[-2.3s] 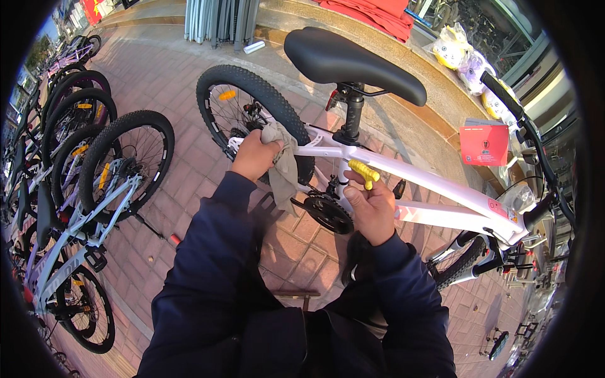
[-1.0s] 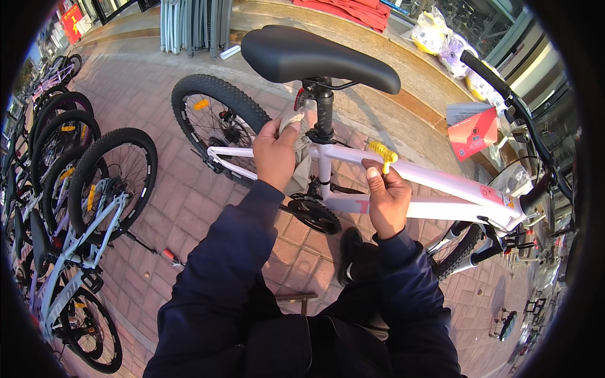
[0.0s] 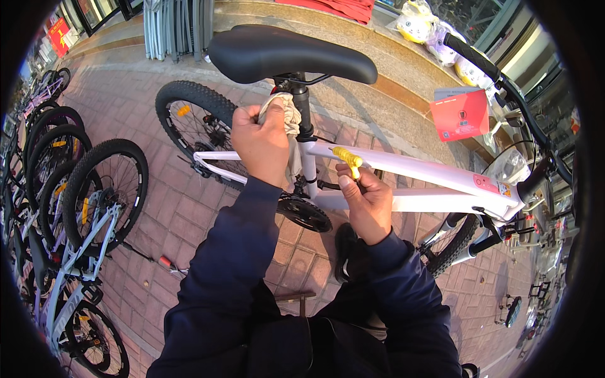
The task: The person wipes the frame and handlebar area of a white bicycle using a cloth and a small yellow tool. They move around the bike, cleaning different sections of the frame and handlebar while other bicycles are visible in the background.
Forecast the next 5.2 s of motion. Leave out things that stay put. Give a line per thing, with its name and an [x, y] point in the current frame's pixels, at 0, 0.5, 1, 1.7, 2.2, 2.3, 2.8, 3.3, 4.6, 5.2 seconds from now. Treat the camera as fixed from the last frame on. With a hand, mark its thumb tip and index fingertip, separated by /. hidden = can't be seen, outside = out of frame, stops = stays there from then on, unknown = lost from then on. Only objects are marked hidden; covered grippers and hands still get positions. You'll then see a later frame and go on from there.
grey cloth rag: [286, 115] [298, 120] [308, 149] [293, 144] [304, 177] [316, 180] [267, 152] [316, 182] [278, 171] [263, 175]
yellow T-handle wrench: [348, 159] [339, 161] [348, 156] [352, 156] [347, 155] [347, 155] [350, 155] [352, 154] [337, 149] [348, 151]
left hand: [276, 102]/[267, 110] [294, 112]/[280, 113] [310, 142]/[297, 135] [277, 132]/[266, 129] [307, 155]/[302, 157] [318, 165]/[315, 165] [263, 134]/[264, 135] [308, 164]/[301, 162] [288, 141]/[284, 128] [269, 145]/[264, 138]
right hand: [342, 179]/[338, 175] [336, 181]/[333, 175] [344, 176]/[341, 169] [347, 176]/[346, 173] [342, 175]/[340, 170] [343, 174]/[341, 170] [346, 175]/[346, 175] [349, 174]/[346, 169] [333, 166]/[332, 161] [344, 171]/[344, 167]

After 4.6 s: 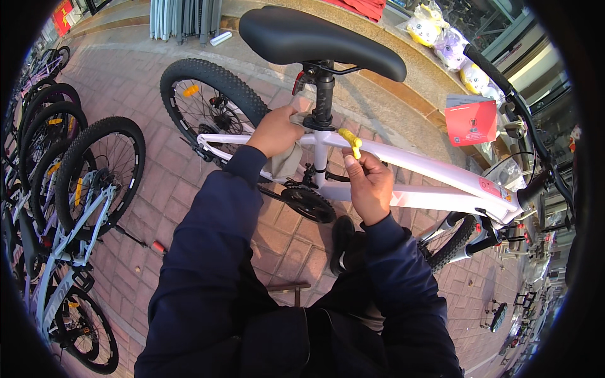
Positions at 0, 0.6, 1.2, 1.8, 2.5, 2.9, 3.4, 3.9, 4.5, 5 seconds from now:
grey cloth rag: [286, 159] [272, 161] [283, 155] [310, 180] [326, 191] [347, 158] [339, 169] [461, 199] [399, 190] [329, 207]
yellow T-handle wrench: [351, 141] [363, 144] [356, 143] [359, 142] [314, 150] [263, 113] [288, 128] [288, 131] [285, 168] [256, 162]
left hand: [299, 129]/[295, 116] [281, 132]/[275, 124] [292, 127]/[292, 116] [324, 171]/[329, 164] [327, 158]/[339, 159] [291, 121]/[297, 123] [295, 137]/[291, 136] [295, 141]/[289, 135] [297, 177]/[295, 179] [274, 166]/[278, 170]
right hand: [346, 158]/[344, 152] [358, 163]/[357, 159] [352, 161]/[350, 157] [354, 161]/[351, 160] [336, 175]/[341, 159] [354, 152]/[367, 132] [352, 150]/[356, 134] [489, 191]/[495, 178] [409, 194]/[415, 179] [327, 177]/[330, 170]

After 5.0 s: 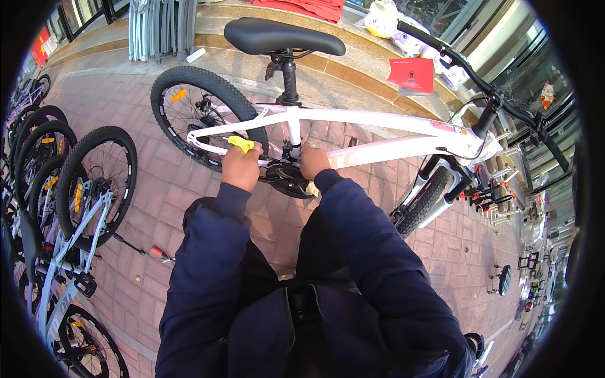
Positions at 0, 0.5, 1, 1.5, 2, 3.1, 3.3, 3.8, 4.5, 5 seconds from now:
grey cloth rag: [311, 185] [365, 159] [462, 134] [457, 126] [467, 122] [291, 238] [278, 242] [263, 239] [258, 200] [324, 254]
yellow T-handle wrench: [241, 145] [246, 143] [244, 146] [247, 146] [250, 147] [302, 206] [291, 214] [267, 213] [287, 189] [344, 205]
small metal hex key: hidden hidden hidden hidden hidden [158, 271] [158, 271] [181, 268] [160, 189] [356, 231]
left hand: [256, 144]/[260, 150] [259, 145]/[263, 149] [259, 150]/[260, 153] [259, 152]/[259, 155] [263, 153]/[262, 157] [280, 225]/[278, 192] [186, 219]/[188, 211] [182, 272]/[180, 274] [166, 206]/[166, 202] [335, 232]/[334, 228]
right hand: [305, 159]/[306, 153] [378, 160]/[374, 147] [469, 143]/[476, 131] [472, 124]/[475, 116] [487, 115]/[496, 114] [301, 187]/[288, 186] [288, 197]/[278, 199] [266, 209]/[267, 221] [294, 181]/[283, 174] [353, 214]/[352, 197]

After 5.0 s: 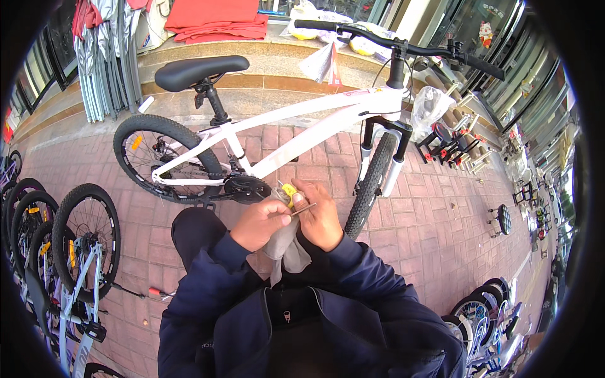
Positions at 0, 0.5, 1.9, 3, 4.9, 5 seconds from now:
grey cloth rag: [285, 241] [284, 222] [272, 229] stops
yellow T-handle wrench: [288, 193] [294, 199] [273, 197] [280, 203] stops
small metal hex key: [302, 210] [315, 205] [405, 72] [407, 63] [415, 71] [415, 70]
left hand: [288, 219]/[289, 217] [292, 213]/[289, 216] [277, 213]/[276, 211] [282, 219]/[281, 216] stops
right hand: [297, 198]/[293, 184] [315, 205]/[309, 204] [405, 63]/[402, 63] [407, 65]/[405, 64] [420, 67]/[410, 77] [422, 68]/[411, 77]

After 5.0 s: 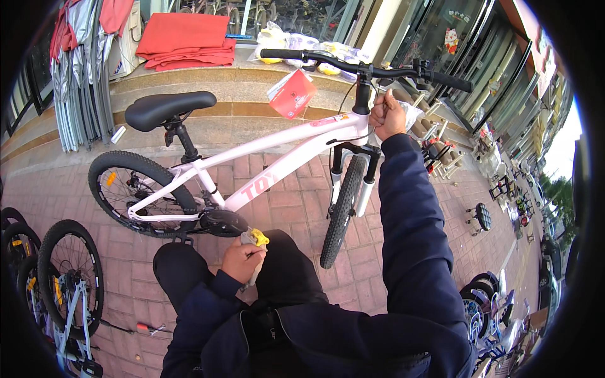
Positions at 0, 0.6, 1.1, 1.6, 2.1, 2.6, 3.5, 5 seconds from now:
small metal hex key: [381, 94] [339, 99] [337, 93] [337, 87] [337, 70] [331, 104] [362, 57] [350, 45]
right hand: [388, 88]/[378, 99] [338, 73]/[331, 77] [343, 69]/[336, 71] [346, 71]/[339, 67] [346, 67]/[348, 61] [330, 93]/[326, 93] [355, 47]/[357, 56] [343, 62]/[352, 63]

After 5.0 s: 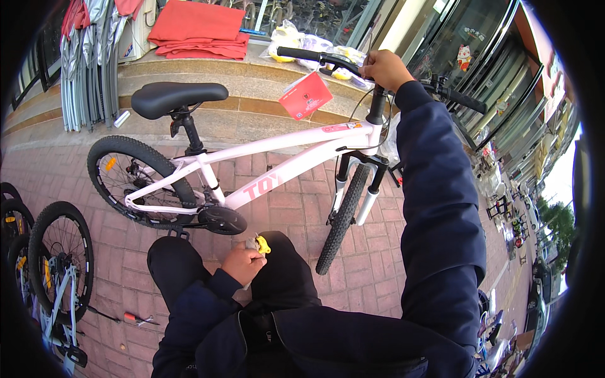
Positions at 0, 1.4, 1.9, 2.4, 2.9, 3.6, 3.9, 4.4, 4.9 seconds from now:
yellow T-handle wrench: [263, 245] [261, 247] [262, 249] [263, 251] [259, 255] [258, 257] [258, 250] [255, 252] [254, 244]
small metal hex key: [369, 53] [371, 43] [369, 50] [372, 38] hidden hidden hidden [357, 51] [351, 50]
left hand: [264, 262]/[262, 258] [264, 263]/[261, 261] [264, 265]/[261, 263] [265, 266]/[261, 263] [260, 269]/[256, 266] [257, 272]/[254, 269] [260, 265]/[255, 261] [257, 266]/[252, 263] [257, 258]/[253, 255]
right hand: [360, 69]/[369, 71] [364, 69]/[372, 72] [351, 63]/[360, 67] [363, 38]/[355, 53] [365, 35]/[357, 56] [365, 35]/[355, 55] [359, 41]/[353, 59] [349, 54]/[353, 64] [349, 52]/[354, 60]

